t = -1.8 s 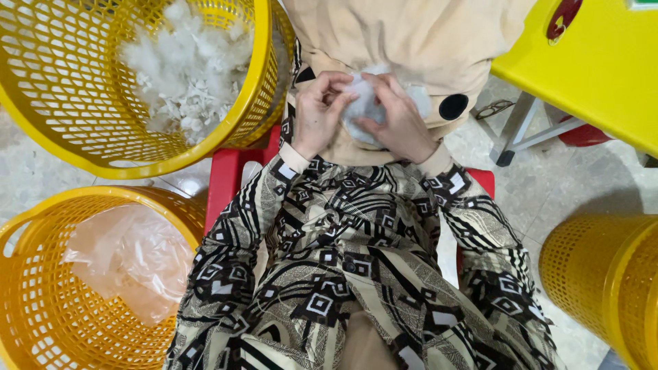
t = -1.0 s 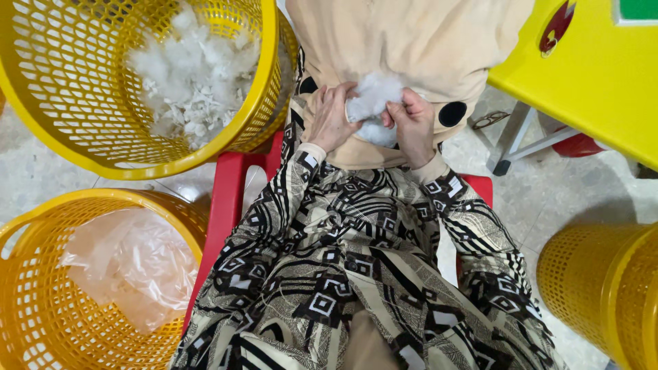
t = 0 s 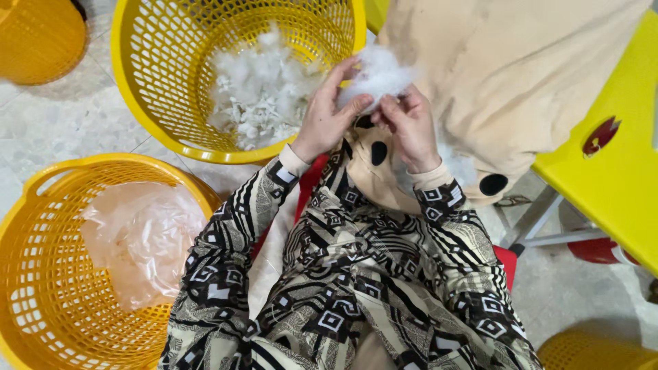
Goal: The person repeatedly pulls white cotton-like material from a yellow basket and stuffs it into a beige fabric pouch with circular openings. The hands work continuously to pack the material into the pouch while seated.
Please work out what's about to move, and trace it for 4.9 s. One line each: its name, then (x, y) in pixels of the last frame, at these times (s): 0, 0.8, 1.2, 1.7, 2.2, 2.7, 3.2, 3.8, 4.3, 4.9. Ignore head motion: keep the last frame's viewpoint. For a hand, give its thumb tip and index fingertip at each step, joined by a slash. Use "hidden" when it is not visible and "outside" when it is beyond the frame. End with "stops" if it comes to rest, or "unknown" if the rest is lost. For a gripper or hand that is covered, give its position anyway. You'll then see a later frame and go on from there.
beige plush fabric pouch: (488, 82) (488, 82) (488, 82) (488, 82) (488, 82) (488, 82) (454, 108) (459, 101) (461, 100) (458, 95)
white stuffing tuft: (376, 74) (311, 75) (299, 82) (255, 91) hidden hidden hidden hidden hidden hidden
white stuffing tuft: hidden hidden hidden hidden hidden hidden hidden (416, 145) (417, 139) (545, 122)
left hand: (367, 99)/(358, 60) (76, 17)/(77, 26) (241, 89)/(222, 58) (223, 58)/(223, 58) (240, 118)/(218, 77) (319, 99)/(299, 41) (410, 177)/(416, 118) (413, 177)/(412, 119) (418, 174)/(416, 118) (406, 152)/(405, 129)
right hand: (384, 98)/(381, 88) (322, 82)/(319, 79) (312, 88)/(312, 78) (286, 103)/(287, 102) (297, 75)/(284, 50) (421, 121)/(421, 81) (414, 144)/(415, 148) (425, 150)/(418, 140) (424, 157)/(428, 135) (545, 118)/(545, 117)

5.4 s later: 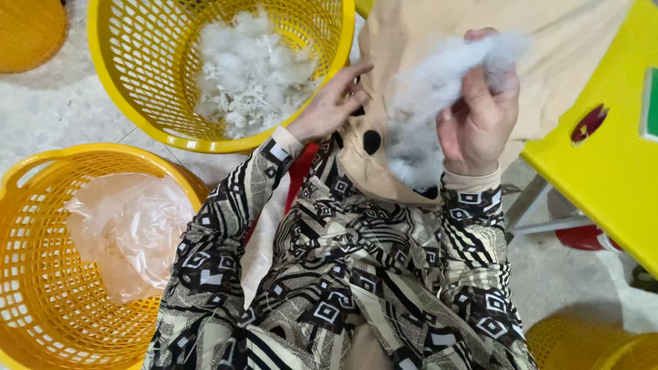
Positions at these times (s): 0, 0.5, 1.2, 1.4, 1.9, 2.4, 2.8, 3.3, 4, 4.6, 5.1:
beige plush fabric pouch: (473, 77) (444, 61) (444, 61) (444, 61) (472, 99) (459, 100) (466, 99) (483, 68) (456, 73) (456, 106) (453, 103)
white stuffing tuft: (452, 67) (271, 58) outside hidden hidden hidden hidden hidden hidden hidden hidden
white stuffing tuft: hidden hidden hidden hidden hidden (416, 142) (441, 144) (444, 63) hidden hidden hidden
white stuffing tuft: hidden hidden hidden hidden hidden hidden hidden hidden hidden (440, 154) (426, 137)
left hand: (366, 97)/(370, 62) (234, 40)/(237, 29) (220, 103)/(198, 60) (227, 90)/(204, 39) (396, 123)/(387, 59) (404, 160)/(407, 138) (405, 159)/(403, 138) (406, 163)/(399, 126) (390, 151)/(378, 118) (439, 141)/(448, 129) (422, 119)/(423, 117)
right hand: (469, 69)/(474, 50) (295, 67)/(283, 42) (316, 30)/(309, 15) (307, 83)/(284, 39) (411, 155)/(411, 125) (419, 146)/(413, 138) (459, 133)/(455, 133) (457, 63)/(460, 46) (397, 86)/(425, 36) (445, 160)/(493, 134) (434, 155)/(450, 127)

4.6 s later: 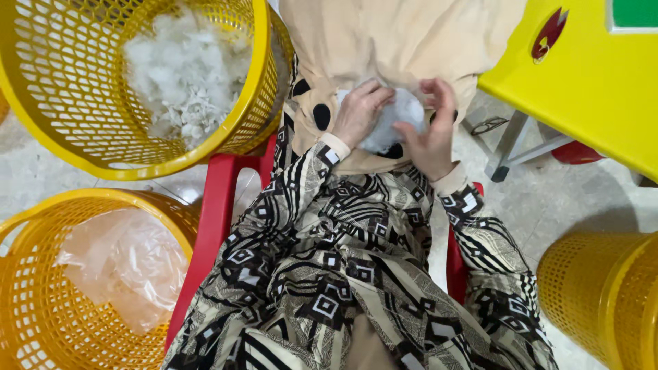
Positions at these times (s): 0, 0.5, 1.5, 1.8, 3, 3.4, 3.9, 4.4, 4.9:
beige plush fabric pouch: (396, 57) (393, 53) (400, 55) (399, 38) (327, 11) stops
white stuffing tuft: (396, 111) (376, 98) (334, 71) (193, 44) (210, 50) (181, 59) (170, 41) (106, 73) (163, 82)
left hand: (392, 98)/(397, 83) (364, 81)/(364, 79) (297, 63)/(310, 51) (167, 27)/(169, 22) (153, 117)/(106, 67) (192, 90)/(170, 57) (178, 110)/(172, 111) (135, 93)/(137, 95) (152, 86)/(157, 71)
right hand: (400, 117)/(439, 77) (392, 113)/(399, 80) (407, 114)/(406, 93) (395, 127)/(396, 84) (224, 45)/(215, 22) (195, 60)/(189, 48) (187, 1)/(182, 4) (207, 52)/(180, 12) (169, 93)/(164, 77)

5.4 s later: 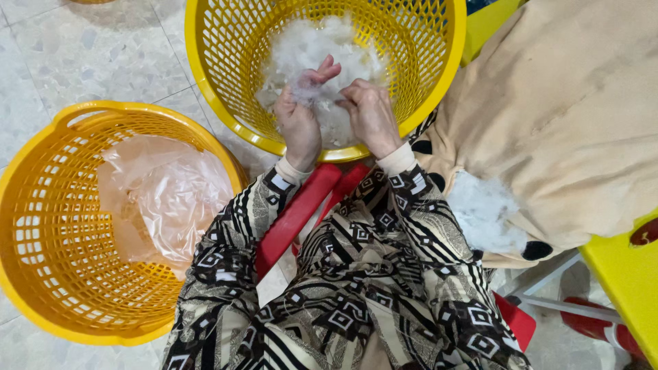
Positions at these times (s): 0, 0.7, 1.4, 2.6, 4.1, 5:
beige plush fabric pouch: (545, 134) (545, 134) (545, 134) (545, 134) (544, 163) (519, 158)
white stuffing tuft: (314, 90) (378, 89) (354, 104) hidden hidden hidden
white stuffing tuft: hidden hidden hidden hidden (490, 184) (466, 174)
left hand: (309, 82)/(322, 80) (302, 104)/(311, 49) (339, 99)/(352, 88) (399, 125)/(421, 76) (467, 224)/(497, 176) (440, 192)/(444, 190)
right hand: (338, 100)/(340, 94) (398, 94)/(395, 72) (365, 93)/(368, 92) (479, 138)/(515, 91) (489, 207)/(509, 190) (478, 176)/(477, 175)

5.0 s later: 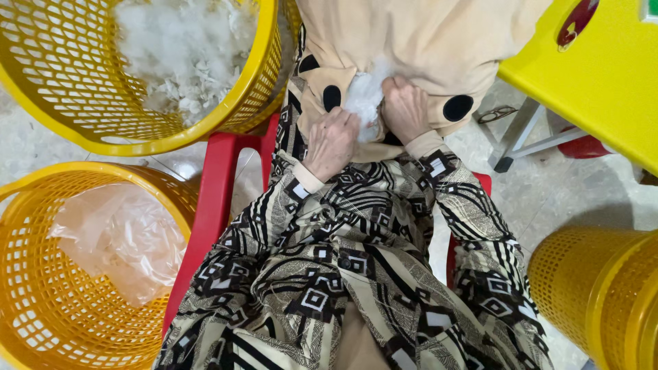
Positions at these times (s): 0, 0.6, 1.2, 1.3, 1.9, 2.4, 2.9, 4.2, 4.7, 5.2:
beige plush fabric pouch: (406, 53) (415, 54) (420, 54) (419, 53) (421, 53) (430, 29) (428, 31) outside stops
white stuffing tuft: (363, 101) (346, 101) (361, 112) (369, 120) (343, 83) (361, 112) (348, 128) (141, 24) (146, 74) outside
left hand: (349, 132)/(350, 129) (329, 80)/(340, 81) (361, 128)/(364, 133) (352, 132)/(360, 130) (318, 81)/(334, 76) (343, 118)/(358, 121) (323, 121)/(343, 126) (160, 80)/(155, 80) (126, 70)/(133, 60) outside
right hand: (390, 91)/(388, 91) (370, 102)/(379, 101) (396, 95)/(396, 96) (403, 86)/(403, 85) (358, 127)/(358, 106) (368, 133)/(361, 127) (367, 125)/(373, 117) outside (163, 72)/(150, 38) (189, 67)/(194, 64)

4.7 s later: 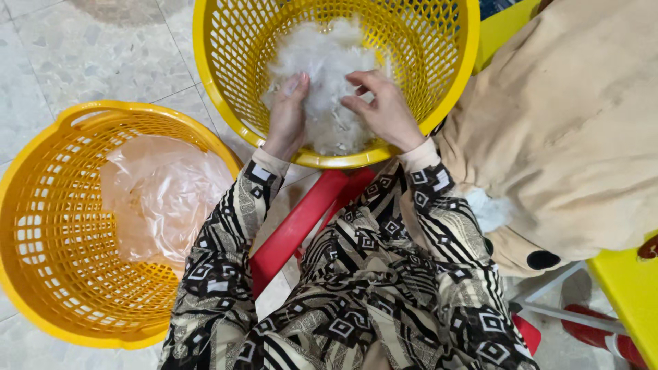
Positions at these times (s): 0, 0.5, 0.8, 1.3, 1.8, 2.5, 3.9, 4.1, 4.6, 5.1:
beige plush fabric pouch: (550, 139) (550, 139) (550, 139) (550, 139) (550, 139) (599, 197) (574, 195) (576, 193) (595, 200) (575, 195)
white stuffing tuft: (314, 87) (202, 57) (372, 94) (361, 93) hidden hidden hidden hidden hidden hidden
white stuffing tuft: hidden hidden hidden hidden hidden (486, 200) (470, 187) (474, 190) (478, 202) (468, 200)
left hand: (303, 77)/(310, 72) (170, 59)/(201, 43) (305, 95)/(283, 52) (311, 98)/(328, 84) (274, 92)/(280, 42) (462, 208)/(493, 173) (448, 204)/(456, 168) (443, 201)/(459, 178) (442, 214)/(465, 161) (439, 210)/(468, 185)
right hand: (344, 101)/(350, 73) (352, 102)/(357, 102) (361, 88)/(364, 79) (400, 86)/(396, 78) (389, 97)/(381, 38) (516, 217)/(522, 201) (479, 198)/(475, 201) (485, 209)/(483, 211) (485, 225)/(477, 218) (462, 206)/(464, 204)

